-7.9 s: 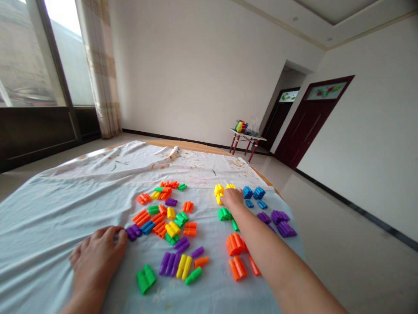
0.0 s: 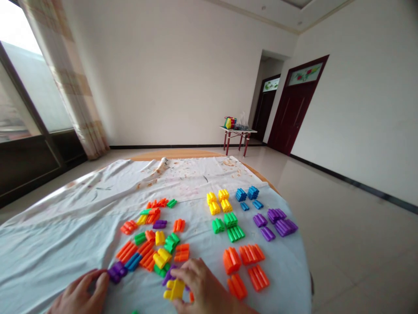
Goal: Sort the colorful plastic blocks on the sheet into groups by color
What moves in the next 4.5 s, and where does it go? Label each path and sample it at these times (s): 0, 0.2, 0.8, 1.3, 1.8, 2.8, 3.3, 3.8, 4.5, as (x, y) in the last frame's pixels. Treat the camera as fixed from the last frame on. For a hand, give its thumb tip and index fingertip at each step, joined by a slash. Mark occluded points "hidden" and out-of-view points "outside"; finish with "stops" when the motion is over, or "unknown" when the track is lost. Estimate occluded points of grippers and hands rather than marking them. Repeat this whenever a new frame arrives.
yellow two-stud block: (174, 290) (178, 276) (173, 292) outside stops
yellow two-stud block: (162, 258) (162, 258) (162, 258) (162, 258) (161, 260) (214, 206) stops
left hand: (103, 274)/(101, 274) (102, 275)/(103, 276) (87, 274)/(98, 273) (80, 287)/(77, 279) (78, 289)/(75, 279) (81, 286)/(77, 278) stops
right hand: (173, 309)/(170, 273) (181, 292)/(176, 262) (177, 297)/(171, 273) (176, 285)/(172, 275) (170, 263)/(158, 253) (220, 209)/(214, 201) (219, 207)/(213, 202) (183, 244)/(177, 237) (182, 259)/(180, 247)

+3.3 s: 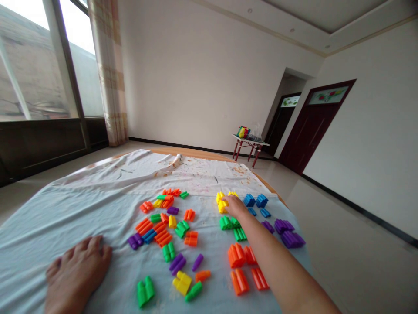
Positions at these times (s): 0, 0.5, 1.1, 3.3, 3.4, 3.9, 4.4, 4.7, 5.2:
orange two-stud block: (191, 238) (191, 238) (193, 233) (241, 278) stops
green two-stud block: (145, 291) (145, 291) (145, 291) (145, 291) (145, 291) (145, 291) (145, 291) (146, 291) (160, 268)
green single-stud block: (193, 291) (193, 291) (193, 291) (193, 291) (193, 291) (195, 290) (186, 265) (192, 262) (192, 262)
purple two-stud block: (177, 264) (177, 264) (177, 264) (177, 264) (177, 264) (177, 264) (177, 264) (177, 264) (172, 257)
orange single-stud block: (203, 276) (203, 276) (203, 276) (203, 276) (203, 276) (200, 276) (197, 251) (195, 239) (195, 239)
purple single-stud block: (197, 263) (197, 263) (197, 263) (197, 263) (197, 263) (197, 263) (183, 248) (183, 242) (183, 242)
right hand: (228, 207)/(223, 200) (195, 229)/(190, 222) (191, 243)/(190, 232) (248, 286)/(240, 277) (247, 287)/(239, 275) (195, 311)/(189, 272) (181, 259)/(178, 245) (137, 312)/(141, 286) (170, 260)/(167, 250)

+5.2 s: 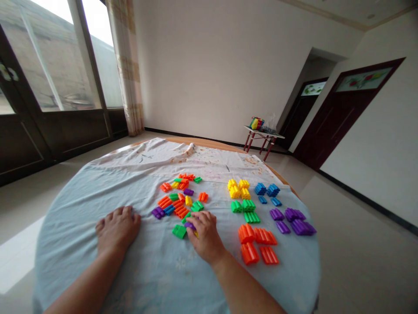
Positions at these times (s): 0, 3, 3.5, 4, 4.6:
orange three-stud block: (182, 212) (271, 251) stops
right hand: (188, 229)/(185, 221) (279, 261)/(268, 245) (274, 247)/(266, 235) (262, 234)/(256, 226) (200, 246)/(198, 228)

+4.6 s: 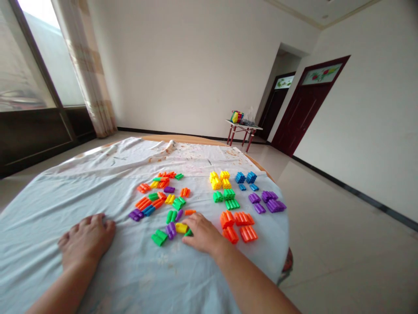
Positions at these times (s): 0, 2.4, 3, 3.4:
yellow two-stud block: (181, 228) (226, 179) (220, 180) (226, 181)
right hand: (182, 240)/(180, 224) (231, 182)/(225, 177) (217, 180)/(211, 176) (155, 253)/(150, 238)

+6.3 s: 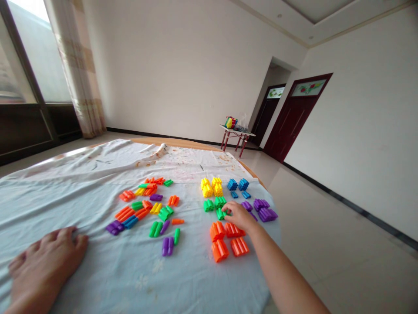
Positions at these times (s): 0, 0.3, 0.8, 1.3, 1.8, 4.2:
green two-stud block: (166, 213) (166, 213) (166, 213) (163, 215) (163, 225) (228, 210)
right hand: (228, 217)/(222, 214) (228, 216)/(222, 213) (202, 215)/(196, 213) (165, 219)/(161, 211) (166, 228)/(161, 224) (235, 206)/(231, 206)

